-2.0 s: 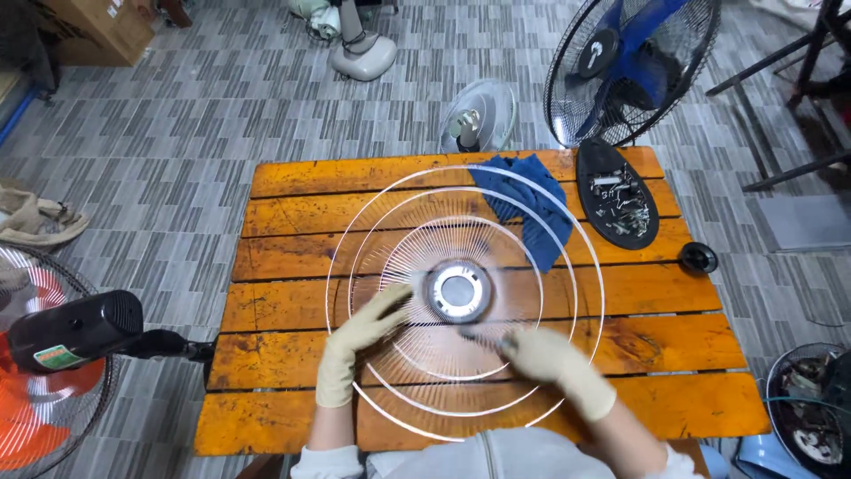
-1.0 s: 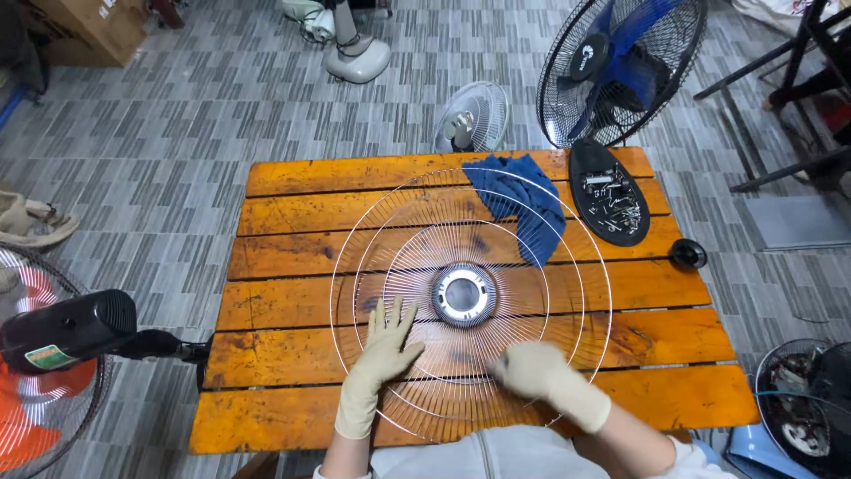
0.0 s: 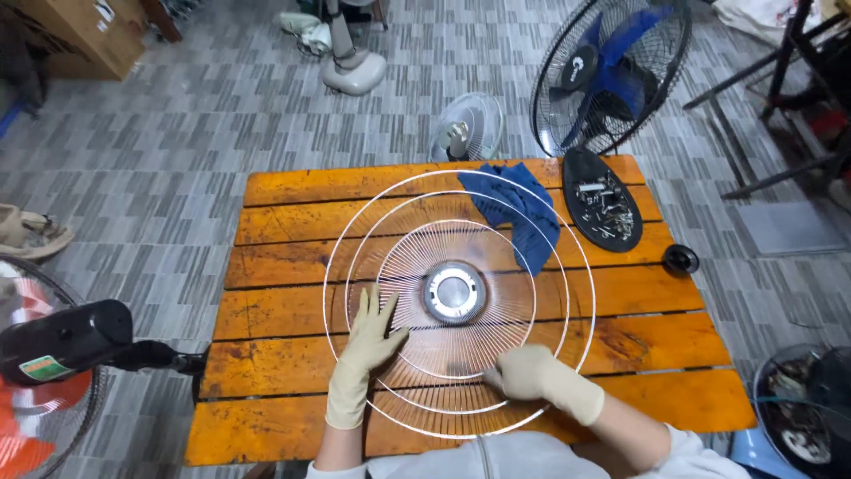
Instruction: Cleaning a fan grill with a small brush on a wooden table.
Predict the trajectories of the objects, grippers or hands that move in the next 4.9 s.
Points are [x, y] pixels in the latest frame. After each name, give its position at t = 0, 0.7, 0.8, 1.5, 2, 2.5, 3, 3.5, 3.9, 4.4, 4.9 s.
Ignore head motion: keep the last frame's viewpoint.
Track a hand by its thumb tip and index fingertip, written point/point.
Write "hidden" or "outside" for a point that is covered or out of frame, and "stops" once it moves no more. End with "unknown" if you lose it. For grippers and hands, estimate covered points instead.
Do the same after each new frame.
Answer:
small gray brush: [477, 374] [479, 357] [489, 325] [492, 333] [475, 371] [476, 342] [483, 338] [481, 380] [485, 347] [487, 343] [479, 365]
left hand: [407, 329]/[396, 291] [440, 369]/[421, 334] [442, 370]/[419, 332] [436, 360]/[424, 320] [400, 335]/[405, 311] [442, 365]/[418, 323] [450, 381]/[420, 325] [444, 391]/[421, 321] [444, 378]/[420, 317] [434, 365]/[416, 314] [433, 362]/[414, 313]
right hand: [487, 363]/[514, 376] [480, 357]/[517, 369] [489, 335]/[520, 345] [496, 342]/[522, 355] [488, 366]/[512, 377] [481, 352]/[505, 361] [486, 347]/[511, 366] [490, 374]/[518, 377] [493, 353]/[519, 361] [490, 354]/[513, 362] [492, 363]/[516, 368]

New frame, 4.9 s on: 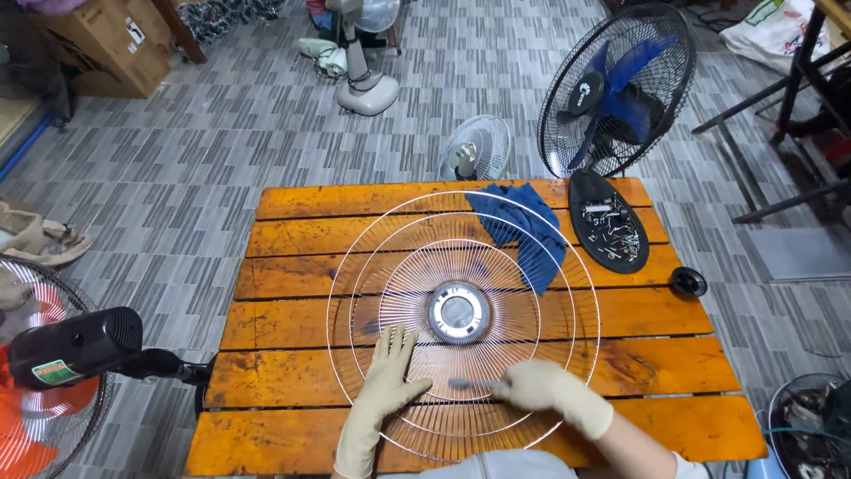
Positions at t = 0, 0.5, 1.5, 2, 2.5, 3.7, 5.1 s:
round wire fan grill: [459, 313] [454, 311] [436, 307] [450, 315] [455, 314] [455, 314] [449, 322]
small gray brush: [479, 386] [467, 388] [478, 375] [474, 359] [470, 390] [459, 399] [449, 392]
left hand: [432, 381]/[415, 331] [430, 378]/[413, 330] [447, 374]/[415, 335] [424, 386]/[419, 334] [431, 378]/[424, 329] [429, 369]/[423, 331] [408, 361]/[400, 333]
right hand: [492, 383]/[516, 390] [483, 387]/[503, 397] [489, 365]/[506, 376] [481, 364]/[499, 373] [481, 392]/[506, 397] [470, 403]/[497, 410] [460, 394]/[484, 403]

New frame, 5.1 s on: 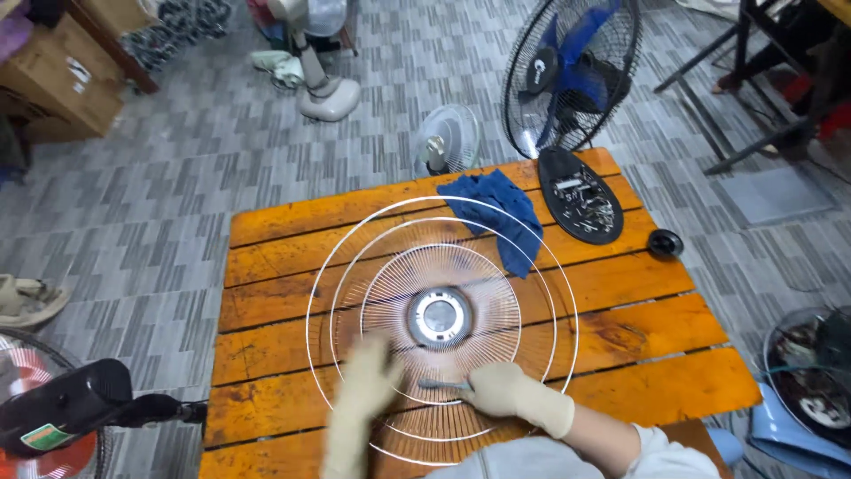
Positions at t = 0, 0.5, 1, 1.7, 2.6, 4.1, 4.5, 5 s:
small gray brush: [448, 386] [477, 353] [463, 375] [458, 380] [450, 375] [464, 357] [465, 350] [457, 373]
left hand: [404, 363]/[392, 336] [436, 384]/[419, 341] [410, 363]/[394, 333] [434, 377]/[410, 343] [413, 372]/[389, 340] [409, 375]/[394, 340] [398, 355]/[390, 323] [426, 386]/[406, 350]
right hand: [458, 387]/[484, 391] [483, 359]/[508, 370] [476, 380]/[499, 386] [471, 373]/[498, 384] [460, 382]/[483, 383] [462, 362]/[490, 370] [472, 358]/[496, 367] [468, 372]/[483, 367]

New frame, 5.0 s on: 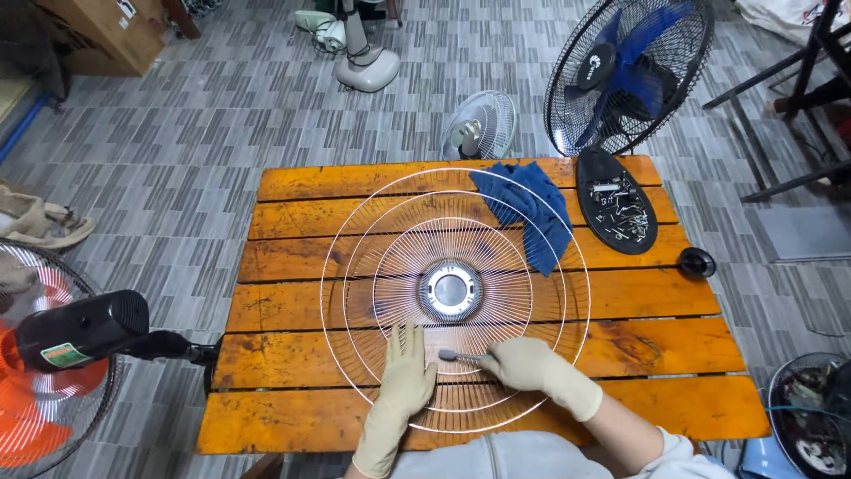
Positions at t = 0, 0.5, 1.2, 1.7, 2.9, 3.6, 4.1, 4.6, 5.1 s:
small gray brush: [468, 358] [471, 336] [473, 334] [460, 372] [463, 354] [488, 347] [460, 364] [476, 355] [489, 344]
left hand: [434, 365]/[419, 327] [420, 351]/[414, 314] [432, 329]/[410, 307] [432, 333]/[409, 300] [425, 342]/[412, 307] [421, 335]/[413, 303] [433, 356]/[422, 321] [424, 352]/[422, 314] [428, 343]/[424, 308]
right hand: [480, 358]/[495, 356] [482, 348]/[452, 327] [486, 342]/[454, 329] [482, 365]/[445, 353] [477, 360]/[451, 348] [495, 356]/[464, 346] [472, 369]/[449, 354] [485, 360]/[475, 357] [500, 357]/[472, 346]

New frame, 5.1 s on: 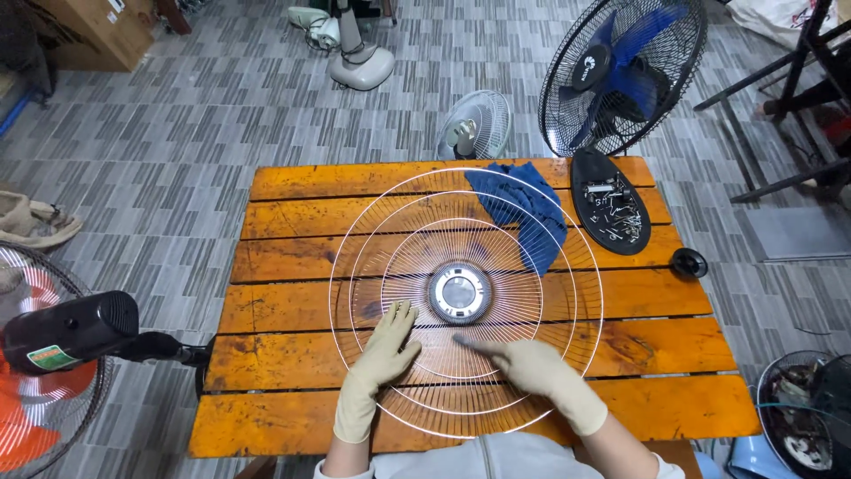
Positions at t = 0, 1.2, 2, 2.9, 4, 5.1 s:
small gray brush: [480, 347] [457, 369] [485, 342] [465, 358] [453, 376] [469, 350]
left hand: [420, 346]/[416, 310] [513, 397]/[489, 348] [394, 342]/[380, 311] [432, 361]/[411, 324] [405, 348]/[394, 317] [430, 359]/[421, 325]
right hand: [492, 360]/[464, 349] [471, 360]/[452, 345] [499, 356]/[478, 348] [477, 362]/[458, 353] [474, 375]/[445, 360] [480, 360]/[465, 345]

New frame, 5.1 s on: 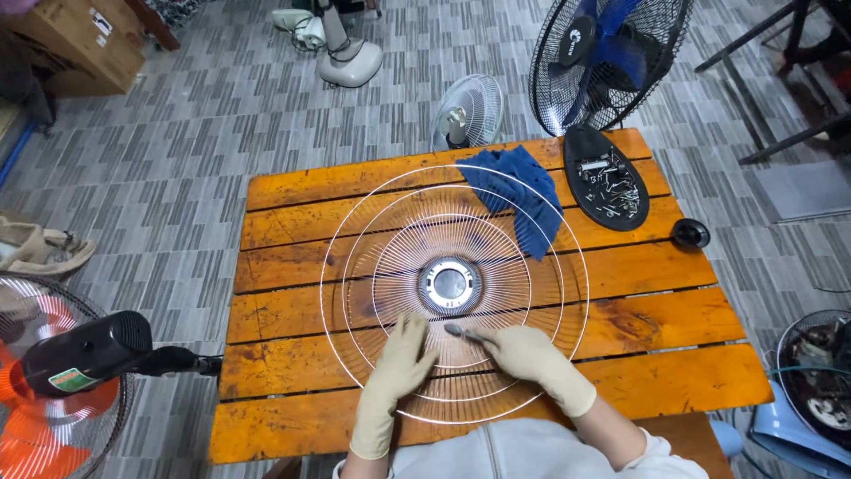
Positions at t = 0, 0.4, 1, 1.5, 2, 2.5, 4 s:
left hand: [434, 349]/[423, 316] [425, 346]/[413, 314] [405, 339]/[388, 308] [407, 341]/[388, 305] [407, 342]/[388, 304] stops
right hand: [482, 345]/[467, 332] [469, 344]/[442, 332] [484, 337]/[483, 330] [480, 341]/[488, 342] stops

